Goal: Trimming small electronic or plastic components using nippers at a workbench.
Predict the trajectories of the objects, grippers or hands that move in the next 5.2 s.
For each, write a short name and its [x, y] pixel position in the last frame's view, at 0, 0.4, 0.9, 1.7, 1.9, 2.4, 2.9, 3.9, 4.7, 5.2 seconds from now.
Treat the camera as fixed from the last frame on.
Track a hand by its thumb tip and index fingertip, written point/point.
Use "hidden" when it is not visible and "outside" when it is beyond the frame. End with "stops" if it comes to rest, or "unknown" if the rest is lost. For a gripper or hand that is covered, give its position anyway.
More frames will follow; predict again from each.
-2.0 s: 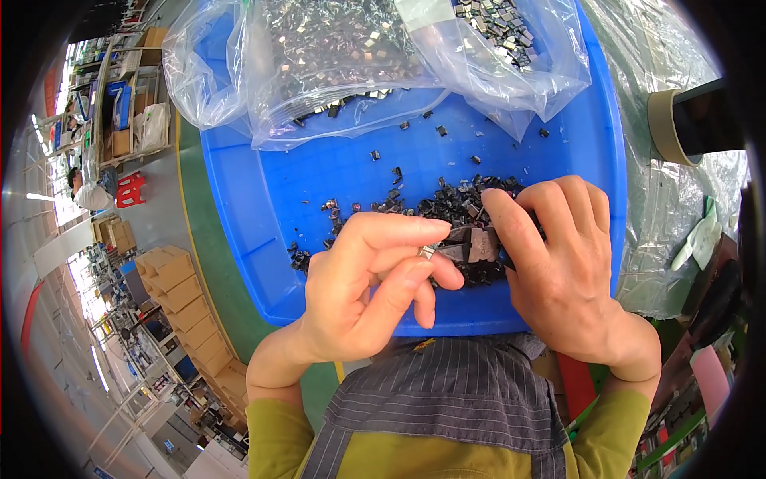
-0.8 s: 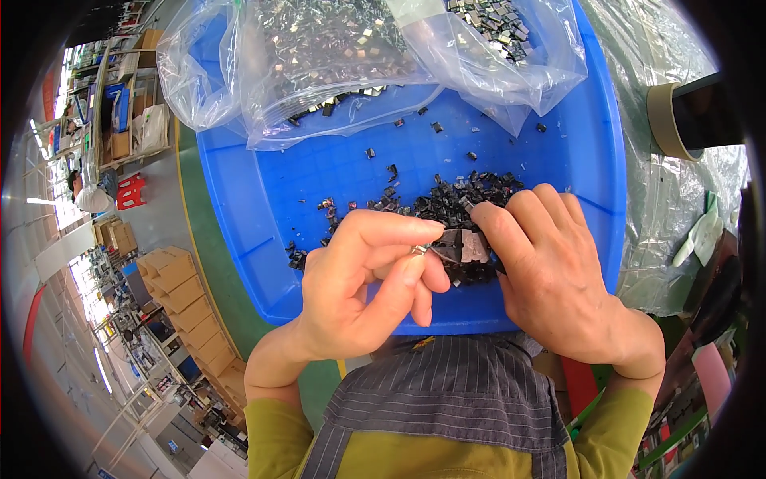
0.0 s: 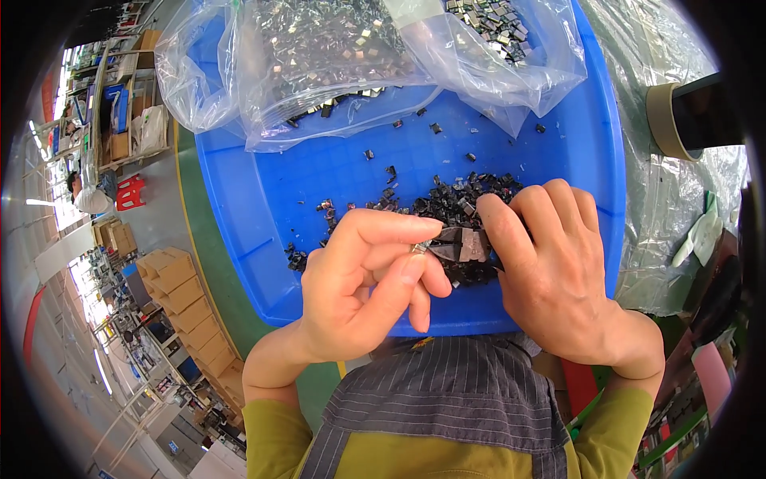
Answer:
left hand: [406, 256]/[424, 219] [409, 259]/[427, 223] [410, 253]/[424, 220] [407, 258]/[425, 218] [410, 259]/[424, 218] [411, 259]/[422, 217] [414, 264]/[425, 217] [402, 252]/[422, 212] [404, 255]/[421, 212] [403, 241]/[416, 213]
right hand: [501, 244]/[493, 212] [503, 254]/[492, 238] [502, 250]/[488, 225] [500, 243]/[497, 219] [500, 246]/[493, 221] [511, 244]/[488, 203] [498, 247]/[492, 222] [516, 251]/[491, 210] [512, 246]/[494, 210] [504, 244]/[488, 205]

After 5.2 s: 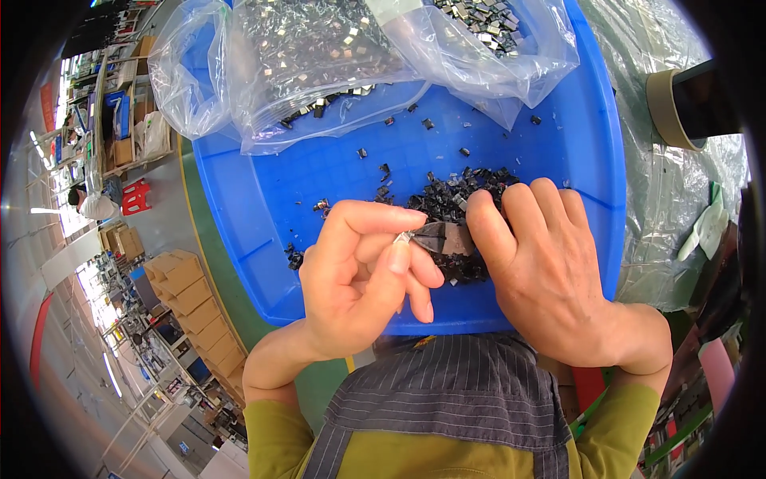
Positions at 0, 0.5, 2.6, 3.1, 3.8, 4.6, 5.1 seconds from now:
left hand: [393, 240]/[407, 212] [395, 242]/[427, 224] [400, 256]/[403, 213] [398, 248]/[408, 213] [383, 241]/[415, 209] [386, 242]/[418, 217] [393, 242]/[416, 217]
right hand: [502, 241]/[483, 201] [491, 268]/[486, 251] [511, 246]/[488, 208] [504, 240]/[484, 205] [486, 268]/[477, 235] [506, 247]/[479, 202] [502, 241]/[477, 191]

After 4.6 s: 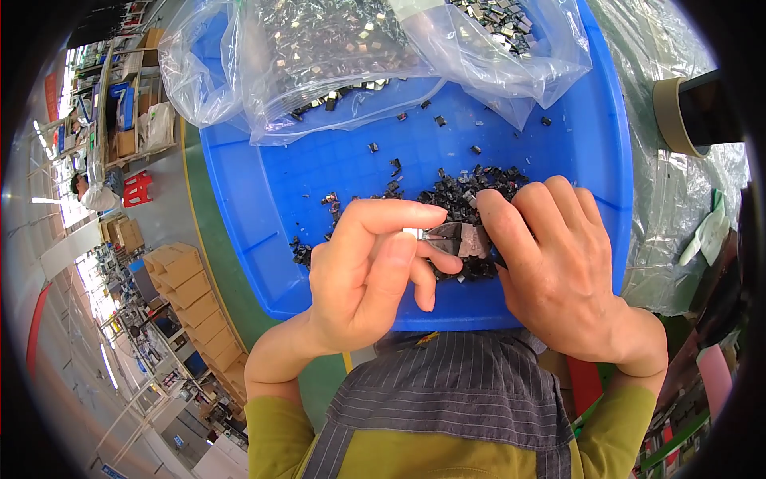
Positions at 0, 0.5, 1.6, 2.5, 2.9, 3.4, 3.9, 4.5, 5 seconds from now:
left hand: [400, 235]/[431, 211] [406, 235]/[429, 212] [400, 227]/[433, 210] [403, 229]/[436, 210] [407, 226]/[435, 211] [392, 229]/[419, 212] [392, 231]/[416, 199] [396, 239]/[395, 191] [401, 239]/[402, 187]
right hand: [515, 245]/[490, 199] [510, 239]/[488, 189] [504, 252]/[483, 213] [512, 239]/[493, 203] [508, 245]/[492, 207] [507, 243]/[492, 208] [505, 240]/[503, 227] [508, 245]/[494, 221] [518, 253]/[488, 205]

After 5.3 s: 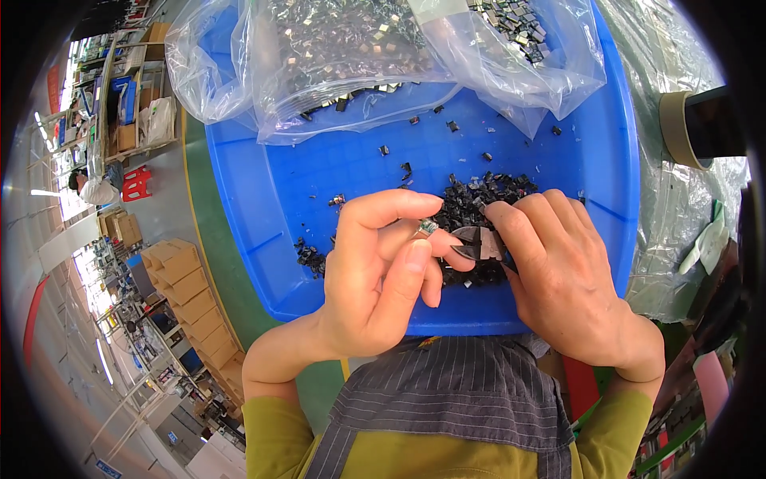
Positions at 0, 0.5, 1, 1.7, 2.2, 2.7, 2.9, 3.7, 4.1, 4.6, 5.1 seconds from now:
black-handled nippers: [490, 243] [500, 233] [455, 244] [458, 247] [462, 250] [468, 260] [515, 207] [550, 240] [519, 239] [512, 263] [598, 190]
small metal connector component: [426, 228] [410, 236] [398, 224] [407, 229] [416, 226] [424, 246] [409, 251] [461, 246] hidden hidden hidden
left hand: [413, 243]/[418, 192] [382, 239]/[416, 207] [367, 219]/[378, 206] [382, 225]/[384, 212] [392, 227]/[397, 215] [425, 245]/[408, 223] [417, 253]/[406, 236] [451, 246]/[452, 248] [490, 45]/[526, 7] [467, 244]/[477, 222] [469, 256]/[476, 192]
right hand: [518, 252]/[499, 215] [479, 264]/[485, 236] [436, 275]/[436, 246] [446, 289]/[457, 257] [444, 287]/[458, 251] [449, 306]/[459, 273] [479, 264]/[483, 238] [513, 281]/[514, 239] [503, 279]/[505, 231] [503, 297]/[497, 258] [553, 230]/[505, 169]

